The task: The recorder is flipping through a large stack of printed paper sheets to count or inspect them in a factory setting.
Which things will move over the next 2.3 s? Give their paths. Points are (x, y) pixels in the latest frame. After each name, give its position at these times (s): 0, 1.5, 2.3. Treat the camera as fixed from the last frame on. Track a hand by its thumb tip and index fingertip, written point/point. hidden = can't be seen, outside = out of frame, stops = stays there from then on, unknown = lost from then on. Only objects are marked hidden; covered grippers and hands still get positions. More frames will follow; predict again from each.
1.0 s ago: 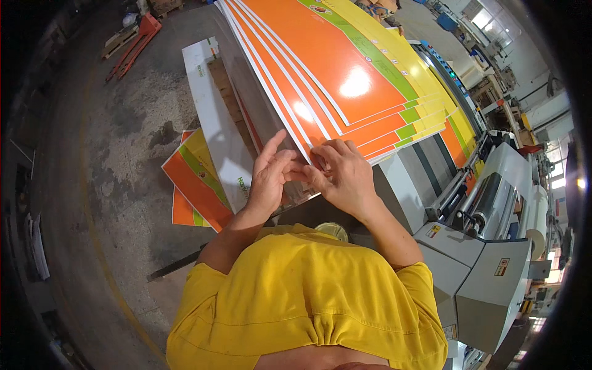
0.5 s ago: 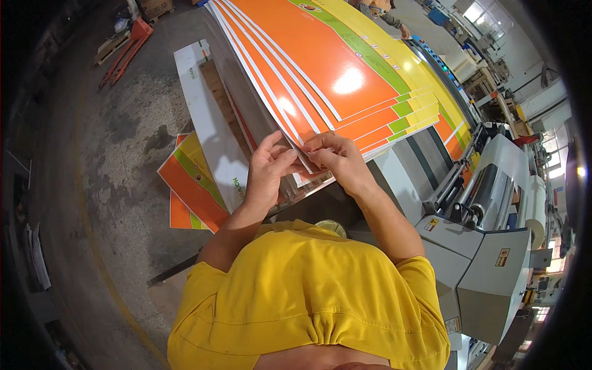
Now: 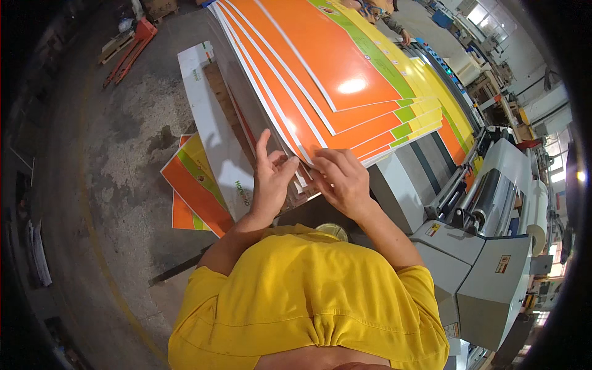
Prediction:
left hand: (295, 158)/(272, 133) (302, 170)/(306, 161) (295, 153)/(286, 136)
right hand: (315, 174)/(317, 157) (326, 169)/(321, 144) (324, 179)/(319, 160)

